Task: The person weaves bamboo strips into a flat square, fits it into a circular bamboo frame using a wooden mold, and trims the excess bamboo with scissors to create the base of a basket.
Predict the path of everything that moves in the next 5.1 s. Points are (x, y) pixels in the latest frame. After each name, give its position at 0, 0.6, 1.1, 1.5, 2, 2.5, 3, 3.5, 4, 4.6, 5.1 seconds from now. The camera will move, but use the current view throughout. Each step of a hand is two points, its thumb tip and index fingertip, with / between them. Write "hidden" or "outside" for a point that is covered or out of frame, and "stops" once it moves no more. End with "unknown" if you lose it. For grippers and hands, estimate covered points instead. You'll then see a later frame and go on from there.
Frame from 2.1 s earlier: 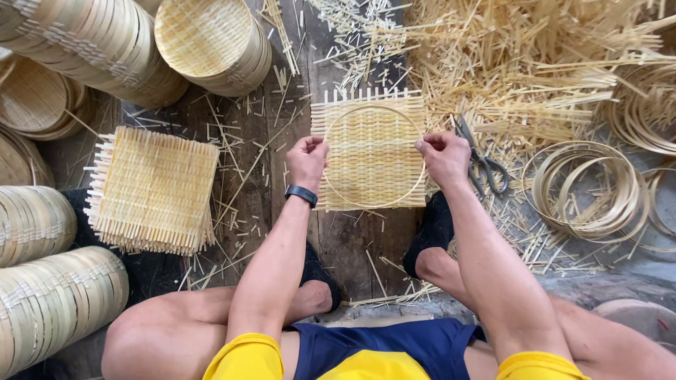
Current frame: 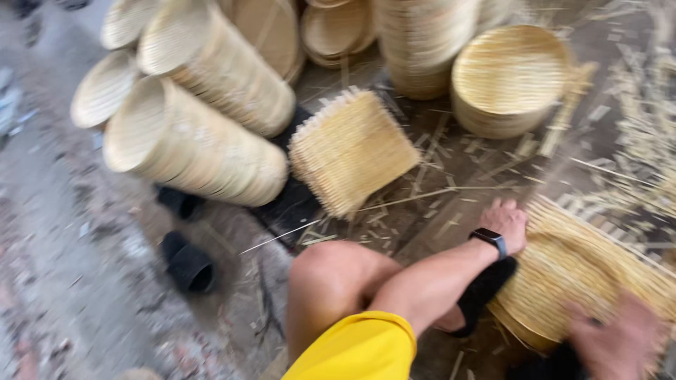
woven bamboo mat: (570, 280) (557, 289) (559, 292) (552, 296) (528, 292) (593, 286) (537, 280) (545, 279) (540, 284) (548, 299) (551, 293)
circular bamboo hoop: (555, 290) (547, 294) (549, 295) (544, 297) (528, 292) (586, 284) (534, 283) (542, 282) (536, 284) (545, 296) (548, 290)
round wooden mold with handle: hidden hidden hidden hidden hidden hidden (538, 281) (544, 281) (538, 283) (548, 297) (551, 290)
large metal scissors: outside outside outside outside outside outside outside outside outside outside (604, 362)
left hand: (522, 235)/(519, 228) (574, 250)/(572, 251) (580, 253)/(574, 251) (575, 254)/(567, 248) (571, 249)/(555, 250) (611, 284)/(620, 258) (492, 307)/(505, 296) (551, 316)/(556, 272) (548, 312)/(527, 248) (538, 320)/(580, 281) (536, 318)/(577, 281)
right hand: (565, 310)/(632, 301) (480, 303)/(514, 277) (491, 297)/(515, 277) (535, 292)/(543, 277) (586, 268)/(579, 267) outside outside outside (668, 364)/outside (626, 379)/outside (580, 354)/(581, 366)

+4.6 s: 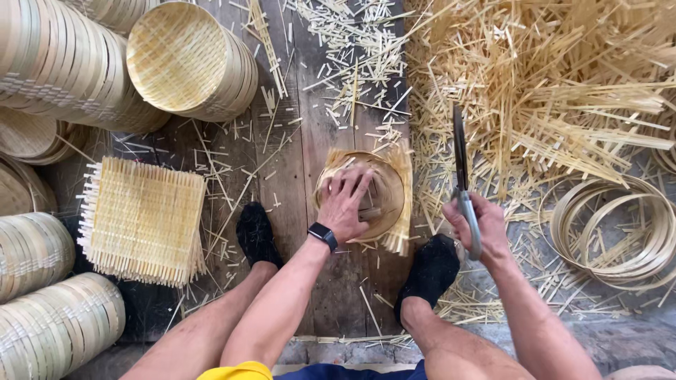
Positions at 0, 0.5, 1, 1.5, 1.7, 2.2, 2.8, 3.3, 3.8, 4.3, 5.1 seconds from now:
woven bamboo mat: (364, 197) (363, 192) (373, 188) (376, 188) (375, 187) (376, 190) (376, 198) (375, 196) stops
circular bamboo hoop: (361, 197) (359, 192) (369, 190) (371, 189) (371, 189) (373, 190) (376, 198) (375, 196) stops
round wooden mold with handle: (363, 196) (361, 189) (372, 189) (375, 188) (374, 187) (376, 189) (378, 197) (377, 194) stops
large metal scissors: (463, 190) (431, 206) (440, 201) (436, 184) (431, 185) (430, 178) (423, 175) (429, 177) (429, 176) (433, 178) (420, 173)
left hand: (377, 216)/(367, 166) (376, 215)/(361, 170) (399, 202)/(369, 161) (396, 204)/(372, 163) (397, 204)/(372, 162) (395, 208)/(376, 163) (383, 220)/(394, 176) (399, 195)/(364, 163) (393, 210)/(380, 167) (385, 224)/(396, 189) (391, 206)/(362, 165)
right hand: (444, 208)/(451, 213) (414, 216)/(429, 219) (444, 218)/(465, 213) (448, 194)/(465, 191) (430, 200)/(458, 188) (431, 187)/(460, 175) (448, 179)/(457, 176) (444, 184)/(457, 178) (445, 182)/(463, 179) (451, 191)/(466, 180) (435, 188)/(450, 175)

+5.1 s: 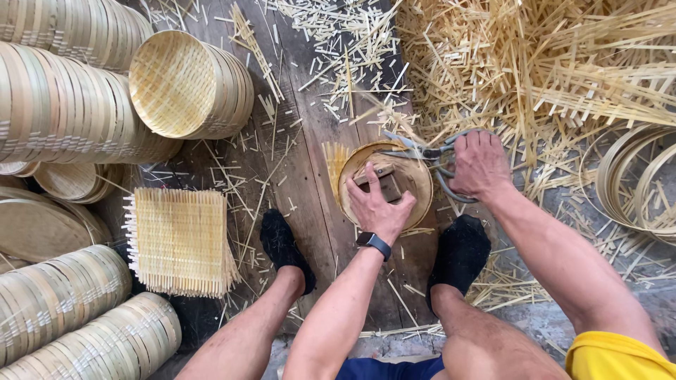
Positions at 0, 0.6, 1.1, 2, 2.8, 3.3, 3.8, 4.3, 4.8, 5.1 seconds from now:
woven bamboo mat: (383, 187) (380, 187) (382, 188) (385, 190) (395, 195) (393, 203) (388, 188) (385, 185) (399, 178) (363, 180)
circular bamboo hoop: (384, 187) (380, 187) (382, 188) (385, 190) (395, 195) (393, 203) (388, 188) (385, 185) (399, 178) (363, 180)
round wooden mold with handle: (386, 185) (382, 186) (383, 186) (386, 188) (394, 196) (392, 203) (386, 187) (384, 182) (411, 189) (447, 190)
large metal scissors: (435, 155) (448, 156) (443, 156) (472, 144) (494, 138) stops
left hand: (407, 196)/(368, 160) (413, 195)/(367, 157) (409, 192)/(371, 156) (402, 219)/(407, 183) (399, 150)/(390, 147) (354, 189)/(351, 186) (357, 217)/(362, 218) (365, 219)/(359, 208) (377, 199)/(377, 176) (313, 171)/(329, 177)
right hand: (454, 168)/(468, 151) (476, 158)/(483, 153) (471, 154)/(482, 153) (494, 151)/(510, 156) (426, 179)/(433, 180) (435, 198)/(438, 198) (429, 207)/(424, 209) (417, 203)/(421, 204) (420, 182)/(406, 179) (480, 182)/(454, 166)

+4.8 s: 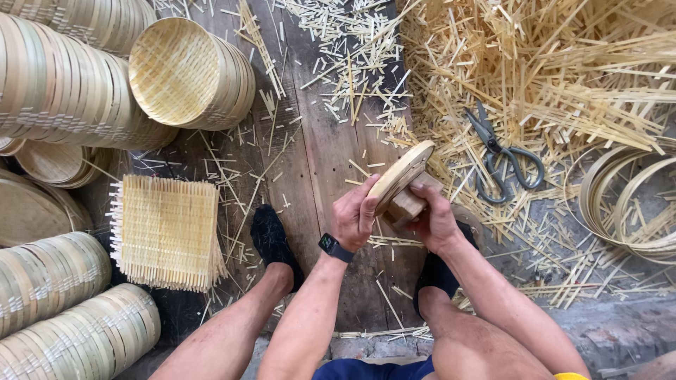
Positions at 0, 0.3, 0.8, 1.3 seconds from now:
woven bamboo mat: (397, 177) (360, 178) (344, 183) (222, 72)
circular bamboo hoop: (397, 177) (360, 178) (344, 183) (222, 72)
round wooden mold with handle: (408, 190) (443, 193) (508, 178) (503, 179)
left hand: (375, 196)/(376, 174) (311, 165)/(326, 173) (393, 202)/(382, 179) (240, 134)/(250, 119)
right hand: (418, 183)/(403, 179) (476, 186)/(451, 170) (485, 180)/(534, 156) (484, 180)/(531, 157)

